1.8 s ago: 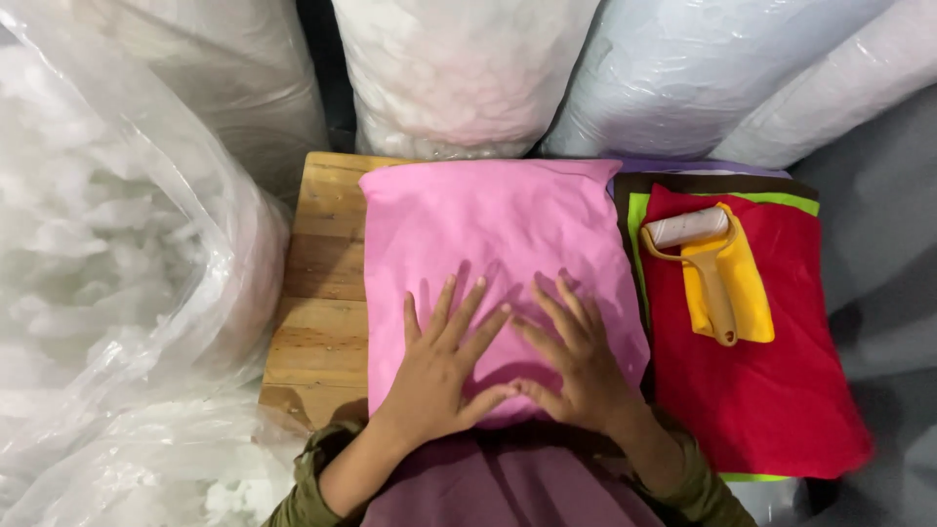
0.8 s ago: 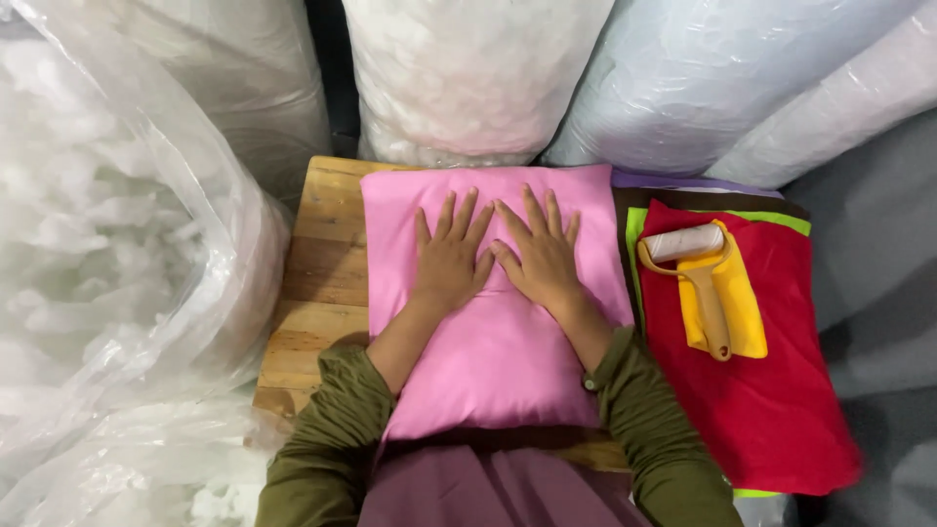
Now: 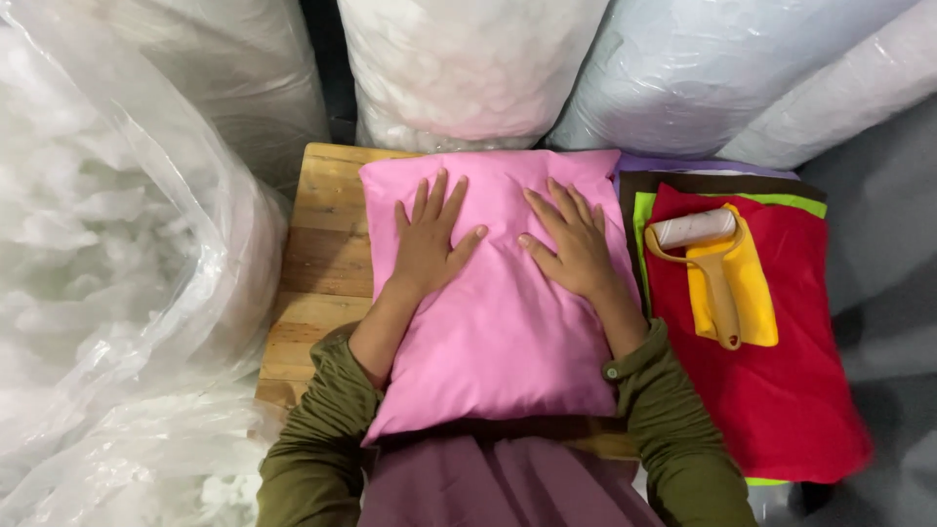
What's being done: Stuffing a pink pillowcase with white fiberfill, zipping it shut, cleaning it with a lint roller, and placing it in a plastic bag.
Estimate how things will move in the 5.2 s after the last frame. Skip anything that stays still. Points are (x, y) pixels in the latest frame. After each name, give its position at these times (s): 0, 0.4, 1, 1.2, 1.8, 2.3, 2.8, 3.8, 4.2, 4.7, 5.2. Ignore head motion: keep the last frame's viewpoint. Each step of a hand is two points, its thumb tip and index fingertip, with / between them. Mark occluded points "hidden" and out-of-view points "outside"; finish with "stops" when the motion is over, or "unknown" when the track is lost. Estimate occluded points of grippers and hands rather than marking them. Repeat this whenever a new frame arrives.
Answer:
pink pillow: (495, 285) (498, 287) (500, 288) (502, 288) (492, 287) (571, 155) (493, 288) (497, 288) (495, 294) (493, 297) (494, 288)
lint roller with yellow handle: (704, 256) (704, 256) (704, 256) (704, 256) (704, 256) (704, 256) (704, 256) (704, 256) (704, 256) (696, 252) (629, 204)
left hand: (486, 235)/(466, 180) (512, 378)/(506, 296) (431, 264)/(391, 203) (494, 277)/(464, 217) (445, 218)/(393, 186) (436, 219)/(297, 98) (447, 255)/(463, 199) (510, 303)/(502, 251) (496, 376)/(476, 302) (406, 271)/(386, 217) (383, 175)/(357, 144)
right hand: (521, 244)/(524, 192) (500, 353)/(501, 300) (562, 285)/(575, 221) (517, 291)/(523, 235) (560, 206)/(599, 170) (666, 224)/(754, 145) (610, 275)/(597, 236) (505, 287)/(505, 242) (513, 373)/(507, 316) (687, 287)/(702, 254) (673, 217)/(668, 210)

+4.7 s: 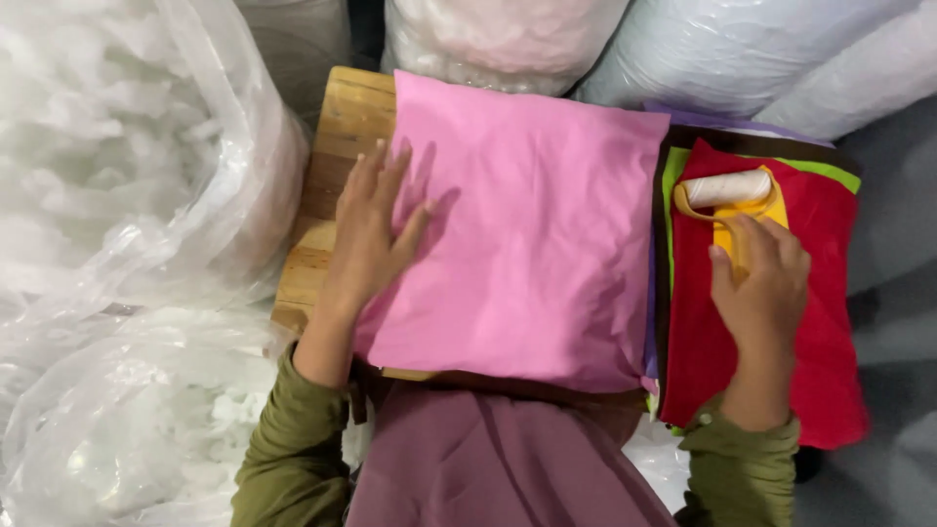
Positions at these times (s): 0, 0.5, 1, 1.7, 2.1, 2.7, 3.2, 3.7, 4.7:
lint roller with yellow handle: (731, 211) (666, 160) (457, 104) (658, 176) (449, 170) (641, 228) (511, 230) (530, 246) (423, 259)
left hand: (434, 205)/(418, 147) (410, 113)/(386, 78) (407, 123)/(412, 91) (396, 123)/(401, 148) (405, 138)/(414, 164) (402, 134)/(402, 161) (401, 190)/(408, 211) (389, 186)/(397, 202) (396, 193)/(400, 213)
right hand: (714, 250)/(734, 217) (709, 176)/(703, 171) (482, 94)/(499, 102) (692, 174)/(688, 184) (482, 163)/(489, 166) (673, 226)/(670, 228) (547, 224)/(548, 224) (558, 242)/(566, 258) (446, 265)/(441, 252)

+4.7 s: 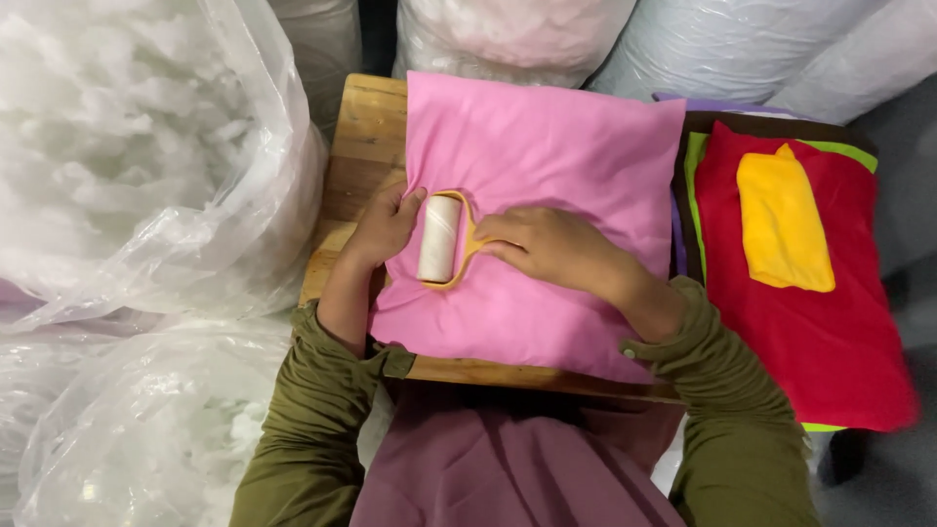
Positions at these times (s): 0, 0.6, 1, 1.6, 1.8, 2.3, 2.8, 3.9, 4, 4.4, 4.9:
lint roller with yellow handle: (461, 239) (703, 318) (504, 319) (652, 330) (701, 332) (486, 233) (684, 302) (656, 239) (688, 259) (574, 152) (614, 191)
left hand: (419, 189)/(423, 210) (417, 192)/(411, 203) (429, 270)/(419, 238) (419, 268)/(410, 241) (419, 255)/(387, 213) (448, 161)/(421, 136) (445, 157)/(429, 133) (448, 168)/(434, 135) (451, 164)/(428, 130) (490, 199)/(447, 125) (481, 201)/(443, 143)
right hand: (482, 247)/(476, 236) (746, 334)/(732, 321) (541, 335)/(525, 319) (683, 357)/(669, 333) (739, 357)/(726, 326) (515, 246)/(505, 237) (713, 313)/(702, 299) (689, 249)/(680, 235) (717, 264)/(706, 248) (600, 171)/(593, 149) (641, 202)/(633, 189)

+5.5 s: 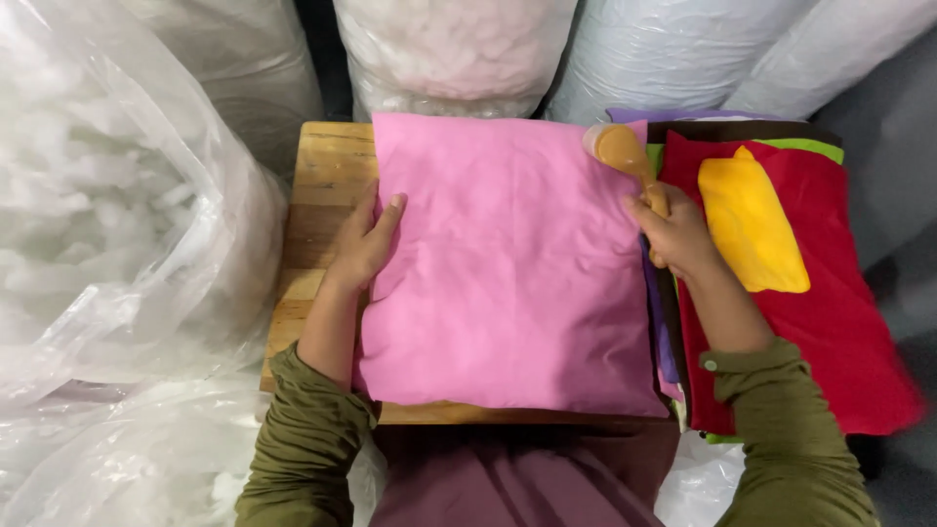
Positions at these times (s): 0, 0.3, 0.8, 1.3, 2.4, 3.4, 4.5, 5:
pink pillow: (509, 263) (508, 260) (531, 270) (516, 286) (500, 276) stops
lint roller with yellow handle: (631, 162) (616, 134) (877, 139) (543, 170) (600, 194) (684, 242) (682, 298) (442, 314)
left hand: (398, 194)/(375, 180) (436, 207)/(422, 173) (368, 257)/(407, 209) (395, 184)/(362, 170) (376, 180)/(376, 163) (379, 189)/(356, 173) (402, 206)/(392, 178) (462, 385)/(383, 288)
right hand: (630, 197)/(637, 204) (598, 180)/(629, 186) (788, 214)/(766, 192) (578, 160)/(587, 181) (642, 164)/(661, 196) (730, 221)/(757, 268) (728, 280)/(743, 319) (477, 287)/(495, 297)

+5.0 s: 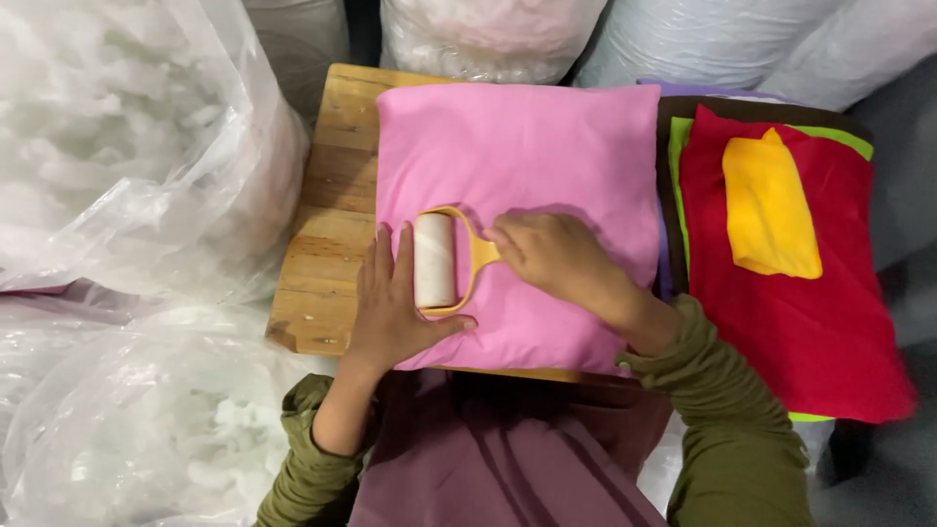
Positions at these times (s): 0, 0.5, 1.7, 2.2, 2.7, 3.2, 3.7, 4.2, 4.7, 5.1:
lint roller with yellow handle: (461, 258) (668, 298) (692, 334) (534, 214) (681, 355) (631, 136) (660, 244) (633, 302) (520, 109) (648, 304)
left hand: (473, 331)/(404, 228) (442, 299)/(402, 225) (399, 268)/(390, 241) (507, 314)/(472, 235) (566, 344)/(558, 262) (573, 348)/(566, 270) (569, 345)/(562, 266) (555, 336)/(529, 249) (545, 336)/(514, 247) (529, 342)/(501, 249)
right hand: (499, 233)/(515, 246) (714, 287)/(737, 318) (733, 364)/(740, 346) (561, 262)/(546, 226) (706, 418)/(704, 368) (640, 170)/(646, 149) (687, 286)/(685, 255) (665, 356)/(664, 316) (537, 136)/(530, 113) (679, 334)/(659, 307)

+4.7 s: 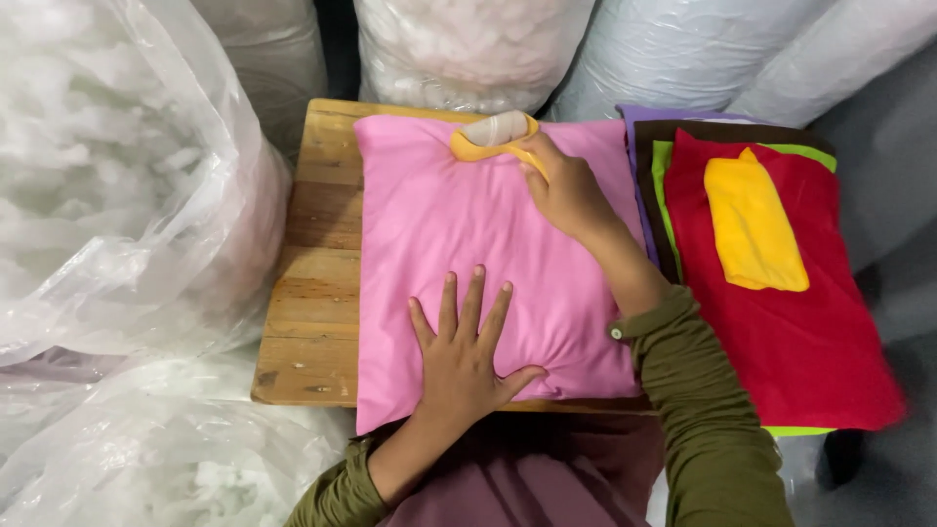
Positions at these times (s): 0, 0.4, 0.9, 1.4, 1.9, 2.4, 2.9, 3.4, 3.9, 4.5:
pink pillow: (498, 263) (497, 266) (500, 262) (512, 268) (507, 272) (514, 269) (510, 267) (517, 262) (507, 258) (520, 259)
lint roller with yellow handle: (505, 143) (646, 333) (489, 220) (510, 236) (649, 376) (464, 308) (678, 402) (609, 169) (658, 296) (523, 202)
left hand: (546, 372)/(509, 284) (532, 382)/(497, 288) (507, 364)/(423, 277) (497, 363)/(409, 281) (412, 335)/(362, 290) (389, 327)/(387, 297) (395, 314)/(372, 273) (511, 281)/(491, 209) (471, 246)/(437, 192) (435, 218)/(415, 181)
right hand: (523, 169)/(515, 147) (680, 363)/(658, 336) (523, 249)/(506, 222) (540, 274)/(526, 245) (697, 424)/(686, 383) (493, 341)/(480, 318) (721, 445)/(702, 407) (631, 196)/(633, 171) (701, 322)/(686, 294) (549, 227)/(537, 203)

